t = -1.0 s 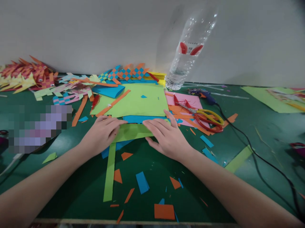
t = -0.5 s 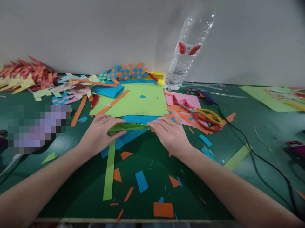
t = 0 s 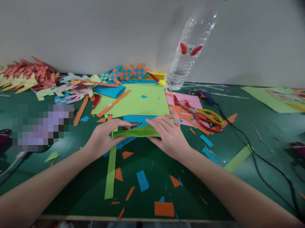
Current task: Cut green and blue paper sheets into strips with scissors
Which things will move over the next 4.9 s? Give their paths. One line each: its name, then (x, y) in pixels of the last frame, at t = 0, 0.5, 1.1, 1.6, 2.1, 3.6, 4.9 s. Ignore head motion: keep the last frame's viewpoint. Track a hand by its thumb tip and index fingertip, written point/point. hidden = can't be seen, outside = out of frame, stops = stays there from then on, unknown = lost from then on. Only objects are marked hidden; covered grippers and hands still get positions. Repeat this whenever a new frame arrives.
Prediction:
folded green paper strip: (137, 132) (149, 116) (132, 117) (131, 101) (129, 106) (136, 116) (157, 103)
wide blue paper strip: (127, 141) (134, 133) (148, 131) stops
blue rectangular paper scrap: (142, 181) (142, 181) (142, 181) (162, 172) (181, 163) hidden hidden
left hand: (131, 133)/(130, 125) (133, 143)/(132, 122) (128, 134)/(129, 112) (115, 116)/(117, 111) (115, 117)/(118, 112) (120, 124)/(124, 118) (146, 123)/(145, 128)
right hand: (149, 131)/(147, 122) (160, 116)/(157, 117) (149, 110)/(144, 113) (94, 203)/(102, 154) (155, 190)/(148, 157) (199, 132)/(192, 123) (141, 110)/(143, 113)

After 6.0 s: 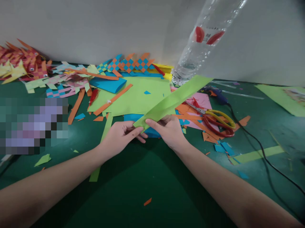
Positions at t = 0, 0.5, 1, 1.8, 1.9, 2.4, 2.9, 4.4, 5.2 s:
folded green paper strip: (172, 103) (176, 103) (182, 100) (191, 103) (195, 102) (198, 105) (198, 105) (175, 103) (171, 100)
left hand: (145, 128)/(145, 136) (143, 129)/(144, 138) (143, 126)/(144, 139) (149, 127)/(146, 132) (149, 127)/(145, 133) (149, 126)/(147, 135) (150, 112)/(148, 123) (141, 105)/(153, 108) (135, 103)/(144, 102)
right hand: (144, 121)/(145, 119) (144, 122)/(145, 122) (145, 122)/(146, 122) (148, 117)/(154, 125) (148, 117)/(154, 125) (151, 116)/(155, 123) (155, 107)/(156, 115) (143, 100)/(143, 104) (144, 100)/(140, 103)

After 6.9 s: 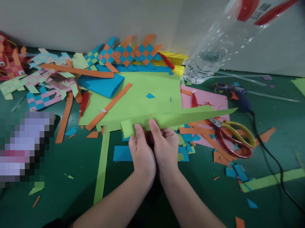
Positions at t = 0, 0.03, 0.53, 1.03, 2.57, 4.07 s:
folded green paper strip: (176, 118) (176, 118) (169, 124) (159, 148) (150, 151) (139, 152)
left hand: (140, 119)/(152, 125) (140, 119)/(152, 125) (132, 122)/(151, 126) (135, 140)/(143, 140) (134, 148)/(138, 149) (137, 151)/(136, 154)
right hand: (148, 120)/(148, 132) (148, 120)/(149, 132) (146, 121)/(154, 139) (147, 149)/(153, 159) (147, 168)/(148, 171) (152, 163)/(149, 170)

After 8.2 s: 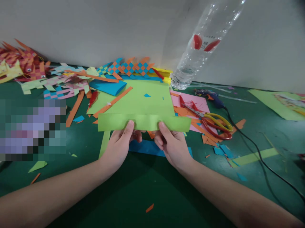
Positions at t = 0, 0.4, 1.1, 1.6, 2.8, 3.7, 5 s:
folded green paper strip: (144, 123) (148, 124) (139, 122) (137, 121) (151, 144) (145, 144) (122, 140)
red and yellow scissors: (211, 122) (211, 122) (211, 122) (211, 122) (206, 118) stops
right hand: (159, 120)/(161, 138) (149, 128)/(155, 137) (155, 123)/(158, 143) (167, 116)/(165, 131) (210, 122)/(208, 117) (208, 123)/(208, 118) (203, 129)/(209, 119)

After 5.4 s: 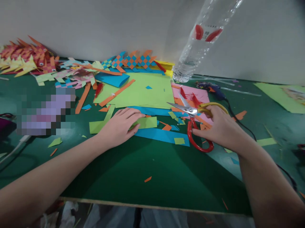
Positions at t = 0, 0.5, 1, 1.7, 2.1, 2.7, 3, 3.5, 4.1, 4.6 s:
red and yellow scissors: (197, 117) (193, 127) (187, 130) (186, 129) (184, 129) (180, 128) (179, 128) (179, 128) (179, 128) (176, 128)
left hand: (138, 123)/(144, 117) (139, 125)/(144, 117) (143, 133)/(151, 124) (144, 138)/(152, 125) (144, 138)/(153, 123) (146, 139)/(154, 122) stops
right hand: (191, 128)/(199, 111) (193, 136)/(193, 122) (187, 139)/(186, 124) (188, 138)/(185, 122) (188, 137)/(184, 120) (186, 135)/(180, 121) (184, 134)/(178, 121) (186, 133)/(180, 120) (185, 134)/(180, 122) (183, 134)/(177, 122)

